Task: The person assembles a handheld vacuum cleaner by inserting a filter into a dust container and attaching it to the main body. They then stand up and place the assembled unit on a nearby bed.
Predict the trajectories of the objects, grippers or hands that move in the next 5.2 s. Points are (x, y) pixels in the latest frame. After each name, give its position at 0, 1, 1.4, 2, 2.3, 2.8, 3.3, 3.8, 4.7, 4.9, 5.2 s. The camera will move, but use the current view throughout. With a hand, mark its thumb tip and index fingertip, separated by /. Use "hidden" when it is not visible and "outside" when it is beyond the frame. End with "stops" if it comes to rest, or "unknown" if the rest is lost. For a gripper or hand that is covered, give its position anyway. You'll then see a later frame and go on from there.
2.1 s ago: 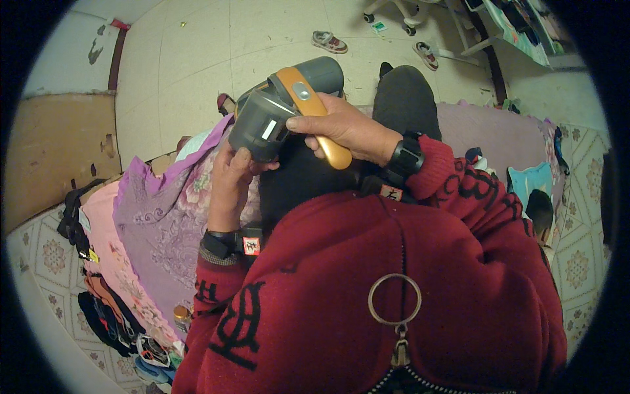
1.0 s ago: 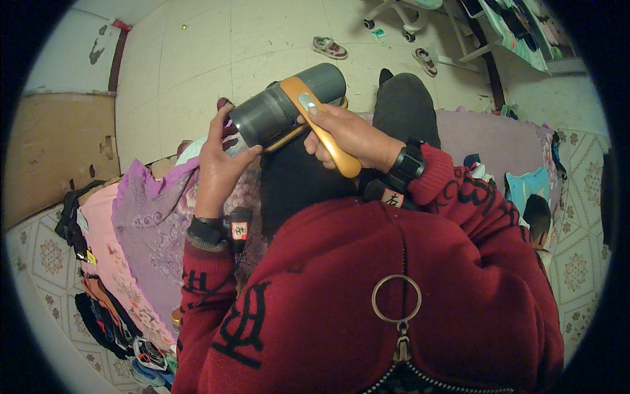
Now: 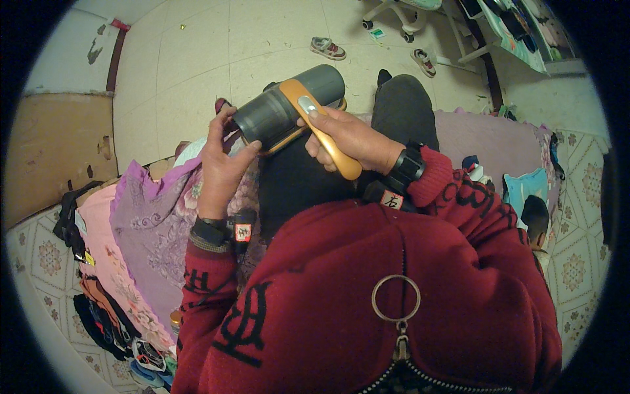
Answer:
grey handheld vacuum with orange handle: (306, 102) (304, 102) (307, 101) (308, 100) (313, 100) (310, 99) (306, 90) (298, 85) (301, 16) (360, 7) (405, 24)
dark translucent dust container: (264, 118) (266, 120) (269, 115) (269, 114) (275, 109) (273, 115) (277, 109) (269, 104) (264, 30) (323, 10) (375, 18)
purple floral bedspread: (168, 230) (168, 230) (168, 230) (168, 230) (168, 230) (168, 230) (161, 256) (149, 239) (171, 209) stops
left hand: (258, 143)/(236, 110) (258, 144)/(236, 113) (262, 137)/(239, 109) (256, 126)/(234, 102) (281, 120)/(238, 94) (176, 162)/(163, 153) (173, 189)/(168, 188) (144, 146)/(138, 142) (205, 170)/(209, 171) (231, 173)/(231, 183) (224, 180)/(222, 188)
right hand: (311, 111)/(302, 126) (310, 114)/(302, 130) (317, 110)/(303, 129) (316, 110)/(306, 127) (322, 108)/(306, 124) (326, 106)/(311, 123) (323, 96)/(313, 115) (312, 90)/(305, 109) (310, 34)/(301, 37) (366, 25)/(356, 26) (408, 36)/(397, 35)

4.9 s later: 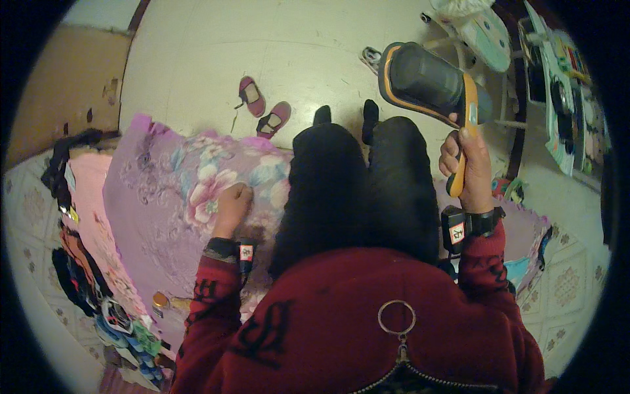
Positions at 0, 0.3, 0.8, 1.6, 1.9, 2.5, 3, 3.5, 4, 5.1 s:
grey handheld vacuum with orange handle: (467, 101) (487, 121) (504, 133) (496, 121) (489, 112) (451, 74) (407, 43) (376, 24) (364, 26) (335, 41)
dark translucent dust container: (426, 78) (462, 97) (484, 108) (469, 93) (459, 84) (412, 57) (364, 37) (334, 30) (326, 35) (309, 53)
left hand: (249, 189)/(247, 199) (239, 191)/(235, 197) (226, 201)/(222, 199) (241, 182)/(242, 193) (245, 181)/(245, 192) (252, 183)/(255, 194) (260, 182)/(263, 195) (262, 181)/(265, 200) (262, 188)/(266, 198) (223, 178)/(230, 191)
right hand: (462, 127)/(450, 117) (484, 137)/(473, 127) (500, 146)/(493, 138) (492, 135)/(483, 127) (485, 127)/(475, 118) unknown

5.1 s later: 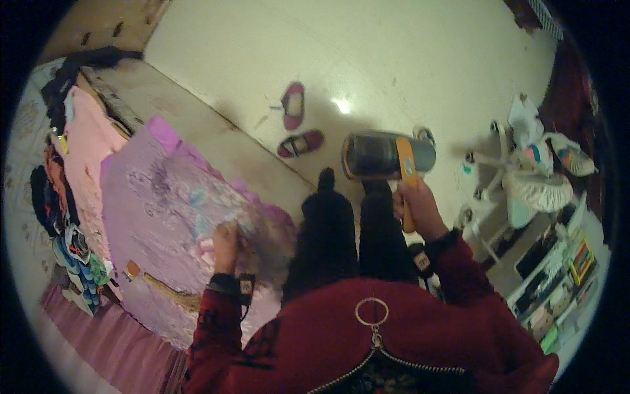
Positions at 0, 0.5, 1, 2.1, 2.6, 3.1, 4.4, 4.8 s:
grey handheld vacuum with orange handle: (405, 162) (426, 149) (447, 125) (361, 75) (365, 60) (330, 53) (354, 15) (359, 12)
dark translucent dust container: (373, 156) (391, 144) (403, 122) (315, 98) (324, 77) (289, 75) (319, 32) (323, 27)
left hand: (236, 220)/(238, 231) (247, 220)/(247, 224) (256, 219)/(256, 213) (231, 205)/(236, 208) (207, 199)/(217, 206) (209, 197)/(218, 203) (217, 215)/(223, 222) (210, 211)/(220, 220)
right hand: (399, 183)/(397, 179) (424, 173)/(423, 169) (446, 157)/(445, 154) (371, 103)/(370, 101) (371, 84)/(365, 82) (342, 82)/(340, 79) (358, 31)/(360, 37) (361, 29)/(362, 34)

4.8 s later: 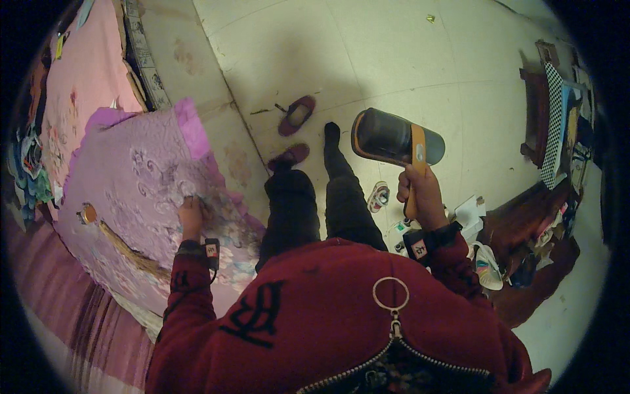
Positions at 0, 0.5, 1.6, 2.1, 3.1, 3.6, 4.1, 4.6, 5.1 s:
grey handheld vacuum with orange handle: (416, 148) (410, 150) (414, 152) (402, 161) (386, 177) (383, 159) stops
dark translucent dust container: (385, 134) (377, 136) (383, 137) (376, 145) (357, 155) (356, 143) stops
left hand: (195, 195)/(200, 205) (195, 196)/(202, 205) (195, 195)/(200, 202) (214, 174)/(209, 169) (203, 192)/(201, 184) (181, 181)/(179, 182) (168, 176)/(171, 185) stops
right hand: (407, 165)/(404, 161) (400, 169)/(398, 164) (405, 173)/(402, 168) (386, 180)/(385, 178) (374, 189)/(374, 184) (369, 178)/(369, 176) (366, 179)/(364, 174) stops

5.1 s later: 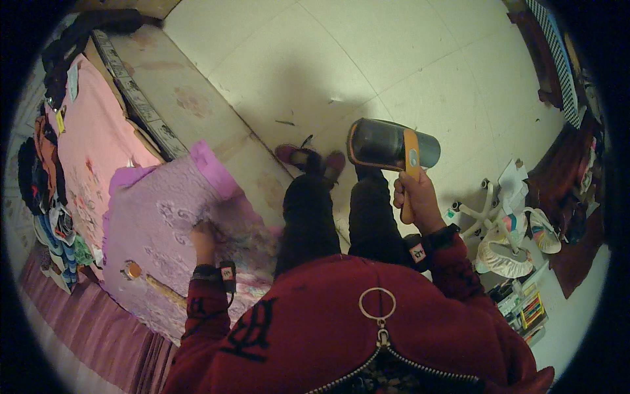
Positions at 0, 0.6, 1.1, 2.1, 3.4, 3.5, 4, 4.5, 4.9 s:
grey handheld vacuum with orange handle: (411, 152) (406, 152) (407, 154) (406, 106) (296, 64) (295, 63) (263, 69) (253, 66) (255, 58)
dark translucent dust container: (379, 142) (375, 144) (374, 146) (366, 102) (258, 82) (257, 82) (233, 91) (225, 91) (224, 78)
purple floral bedspread: (170, 241) (170, 241) (170, 241) (170, 241) (142, 263) (144, 262) (145, 261) (141, 262) (150, 257)
left hand: (206, 218)/(211, 227) (213, 219)/(221, 228) (214, 219)/(223, 227) (233, 224)/(234, 227) (191, 167)/(195, 160) (197, 167)/(200, 160) (201, 164)/(203, 158) (197, 162)/(199, 162) (188, 162)/(194, 162)
right hand: (401, 171)/(398, 167) (397, 175)/(398, 171) (396, 176)/(397, 169) (397, 132)/(400, 130) (295, 99)/(305, 94) (293, 99)/(303, 93) (268, 104)/(274, 97) (256, 99)/(266, 93) (254, 93)/(267, 92)

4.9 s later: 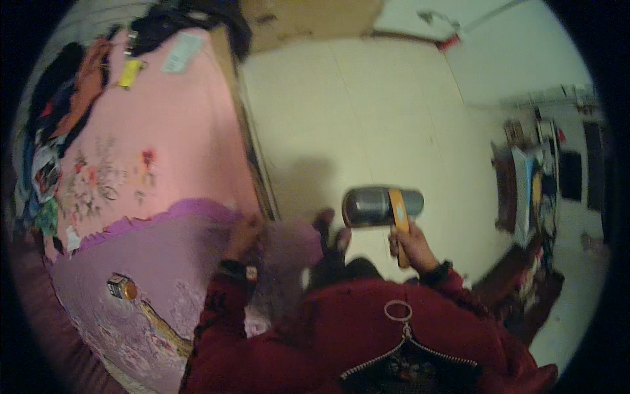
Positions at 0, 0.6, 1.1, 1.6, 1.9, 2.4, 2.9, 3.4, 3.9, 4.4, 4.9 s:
grey handheld vacuum with orange handle: (398, 209) (416, 204) (414, 204) (408, 202) (408, 203) (406, 201) (409, 197) (391, 154) (362, 128) (314, 99) (266, 74)
dark translucent dust container: (369, 204) (390, 195) (388, 198) (380, 197) (381, 197) (380, 199) (379, 193) (364, 160) (331, 140) (286, 119) (241, 93)
purple floral bedspread: (177, 291) (183, 276) (180, 276) (180, 287) (177, 292) (178, 300) (164, 297) (163, 304) (166, 295) (149, 300) (149, 300)
left hand: (263, 225)/(262, 225) (257, 226)/(257, 220) (260, 226)/(259, 221) (263, 225)/(261, 222) (263, 223)/(261, 219) (292, 214)/(290, 208) (243, 215)/(238, 209) (244, 229)/(240, 230) (253, 200)/(251, 199) (246, 173)/(243, 168) (261, 118)/(266, 118)
right hand: (393, 228)/(393, 229) (411, 219)/(411, 219) (408, 222)/(407, 221) (404, 222)/(403, 219) (405, 221)/(403, 218) (403, 220)/(401, 217) (405, 216)/(405, 211) (394, 177)/(393, 173) (367, 155)/(369, 151) (327, 126)/(325, 120) (277, 94)/(278, 92)

